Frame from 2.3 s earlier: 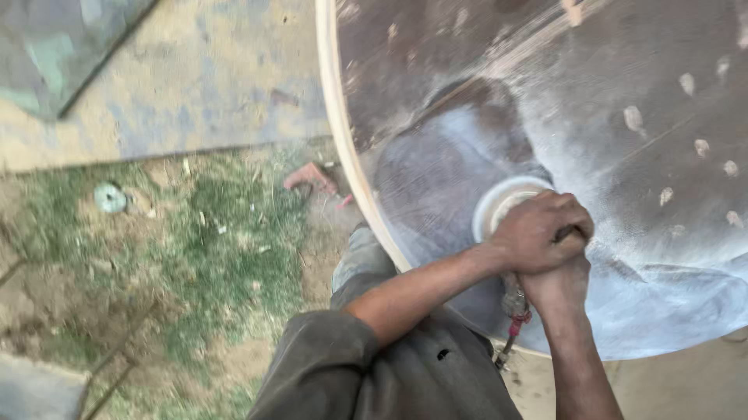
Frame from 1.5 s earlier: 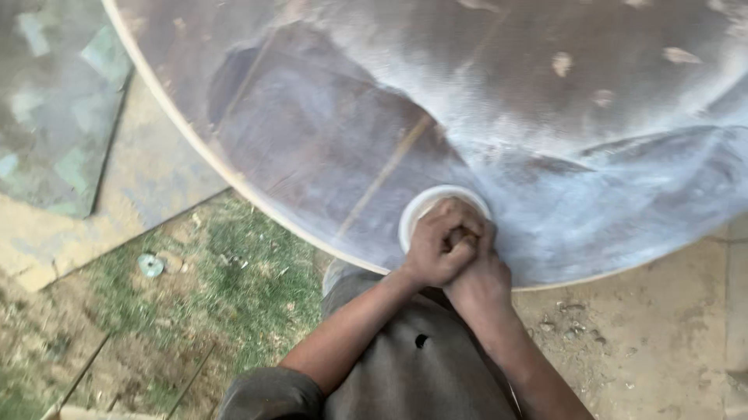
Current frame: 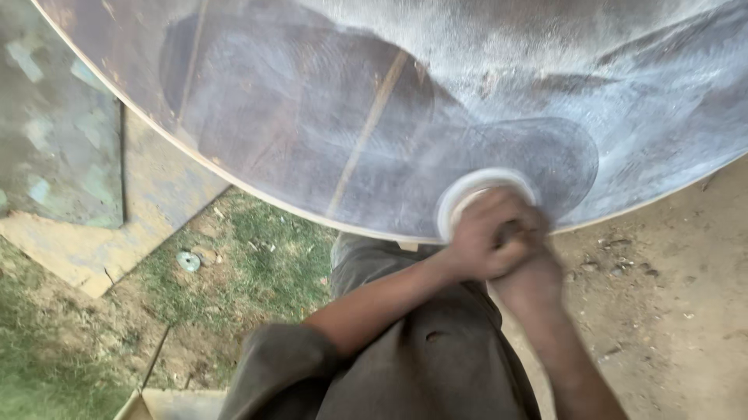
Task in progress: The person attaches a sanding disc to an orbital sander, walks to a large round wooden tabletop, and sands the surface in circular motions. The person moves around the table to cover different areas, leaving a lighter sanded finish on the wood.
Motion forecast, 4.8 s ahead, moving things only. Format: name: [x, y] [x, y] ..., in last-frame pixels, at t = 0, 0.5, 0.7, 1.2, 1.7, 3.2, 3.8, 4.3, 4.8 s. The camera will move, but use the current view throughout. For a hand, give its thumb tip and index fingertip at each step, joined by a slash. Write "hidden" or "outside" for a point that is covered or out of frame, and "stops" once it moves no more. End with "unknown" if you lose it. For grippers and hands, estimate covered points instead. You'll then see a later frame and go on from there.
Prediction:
orbital sander with yellow top and white disc: [493, 219] [444, 203] [313, 164] [492, 184] [463, 144] [421, 132] [430, 126] [470, 126] [308, 107]
left hand: [520, 240]/[528, 226] [458, 226]/[470, 209] [301, 164]/[314, 154] [533, 199]/[539, 186] [498, 150]/[500, 137] [441, 128]/[442, 114] [446, 132]/[454, 111] [505, 120]/[502, 110] [303, 106]/[304, 96]
right hand: [488, 250]/[506, 219] [444, 219]/[453, 199] [332, 199]/[342, 160] [486, 212]/[509, 179] [465, 174]/[494, 136] [440, 164]/[449, 124] [451, 169]/[449, 133] [479, 161]/[499, 116] [349, 143]/[343, 108]

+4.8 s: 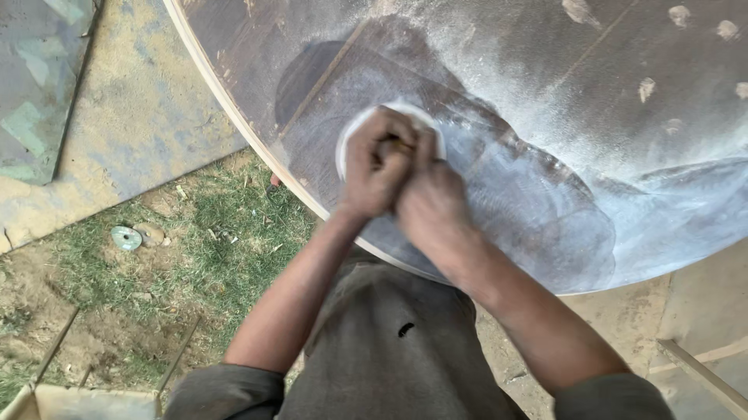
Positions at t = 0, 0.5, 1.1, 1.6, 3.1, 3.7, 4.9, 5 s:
orbital sander with yellow top and white disc: [392, 149] [544, 213] [429, 136] [480, 209] [417, 245] [394, 245] [380, 192] [358, 148]
left hand: [406, 157]/[406, 146] [596, 226]/[588, 217] [462, 132]/[459, 121] [522, 212]/[518, 197] [436, 254]/[435, 247] [412, 253]/[413, 246] [404, 194]/[402, 182] [381, 144]/[379, 137]
right hand: [409, 186]/[414, 153] [531, 236]/[558, 198] [443, 166]/[450, 119] [480, 233]/[499, 192] [419, 274]/[434, 231] [401, 264]/[411, 224] [394, 229]/[405, 178] [387, 189]/[393, 140]

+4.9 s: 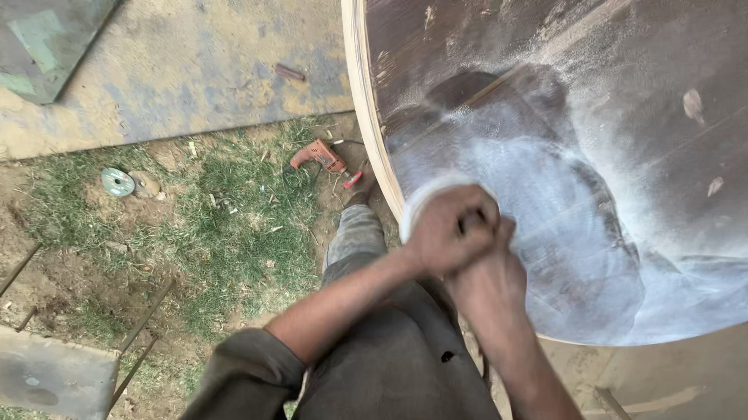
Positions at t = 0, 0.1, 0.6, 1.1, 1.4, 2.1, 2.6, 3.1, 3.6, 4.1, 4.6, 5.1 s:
orbital sander with yellow top and white disc: [453, 222] [445, 176] [477, 164] [509, 157] [517, 231] [536, 165] [540, 183] [513, 143] [590, 291] [524, 211] [684, 255] [704, 255]
left hand: [488, 234]/[485, 221] [482, 183]/[476, 175] [521, 175]/[513, 167] [567, 167]/[552, 157] [574, 236]/[570, 227] [591, 176]/[577, 168] [607, 190]/[594, 183] [566, 146]/[561, 138] [634, 315]/[632, 305] [519, 215]/[535, 202] outside outside
right hand: [452, 258]/[477, 214] [455, 219]/[474, 176] [476, 206]/[504, 159] [495, 190]/[535, 158] [504, 245]/[539, 208] [529, 211]/[564, 179] [538, 216]/[572, 178] [507, 170]/[528, 126] [574, 306]/[600, 282] [494, 223]/[526, 191] [667, 261]/[681, 253] [690, 259]/[714, 240]

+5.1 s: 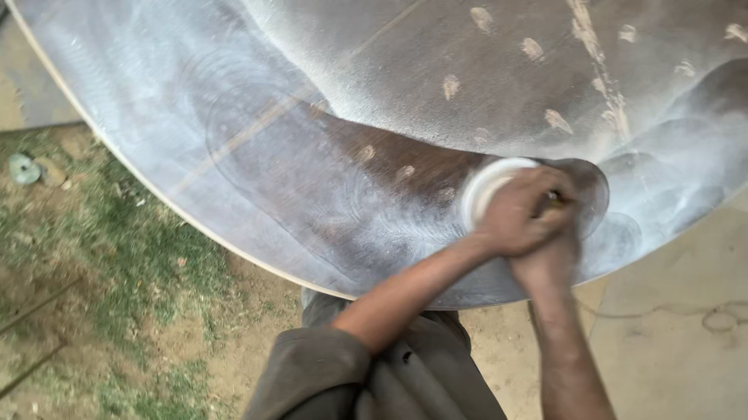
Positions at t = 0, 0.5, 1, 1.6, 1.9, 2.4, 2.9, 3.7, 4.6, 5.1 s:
orbital sander with yellow top and white disc: [517, 203] [344, 159] [561, 200] [586, 190] [597, 194] [601, 187] [459, 187] [615, 220] [588, 163] [636, 244]
left hand: [571, 207]/[577, 192] [335, 162]/[342, 143] [584, 230]/[591, 194] [182, 236]/[169, 228] [155, 206]/[125, 195] [159, 148]/[96, 129] [138, 142]/[76, 127] [103, 162]/[64, 136] [286, 188]/[237, 161] [733, 280]/[724, 243]
right hand: [511, 211]/[535, 189] [334, 180]/[363, 137] [567, 205]/[597, 171] [569, 193]/[643, 177] [559, 193]/[630, 184] [574, 181]/[653, 171] [437, 200]/[492, 162] [587, 230]/[650, 189] [578, 195]/[616, 136] [627, 257]/[629, 220]

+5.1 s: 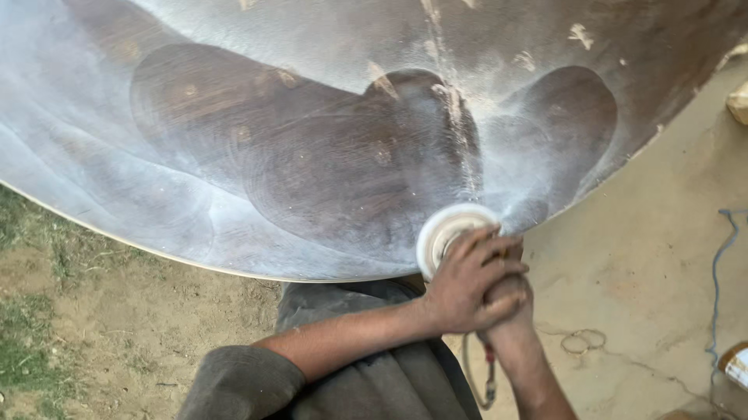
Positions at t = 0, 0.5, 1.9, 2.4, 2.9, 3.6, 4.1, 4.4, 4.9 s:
orbital sander with yellow top and white disc: [467, 251] [412, 93] [410, 161] [378, 168] [312, 37] [366, 112] [247, 29] [344, 169] [324, 144]
left hand: [525, 300]/[528, 262] [465, 57]/[461, 55] [436, 157]/[434, 152] [403, 173]/[403, 162] outside [391, 83]/[398, 62] outside [350, 162]/[351, 150] [332, 120]/[333, 113]
right hand: [465, 264]/[476, 227] [419, 122]/[431, 82] [404, 187]/[423, 136] [381, 200]/[399, 150] [311, 68]/outside [369, 137]/[393, 81] [263, 55]/outside [363, 195]/[353, 152] [352, 183]/[345, 120]

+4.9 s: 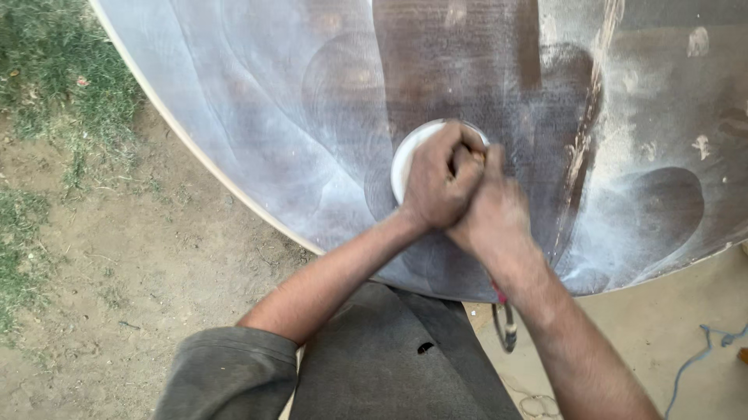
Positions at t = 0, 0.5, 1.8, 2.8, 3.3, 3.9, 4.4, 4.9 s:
orbital sander with yellow top and white disc: [444, 167] [454, 72] [447, 41] outside [475, 216] [275, 33] [486, 178] [424, 73]
right hand: [445, 207]/[462, 151] [453, 116]/[477, 61] [455, 73]/[479, 26] outside [463, 234]/[490, 210] [290, 108]/[308, 61] [457, 193]/[498, 173] [410, 130]/[420, 130]

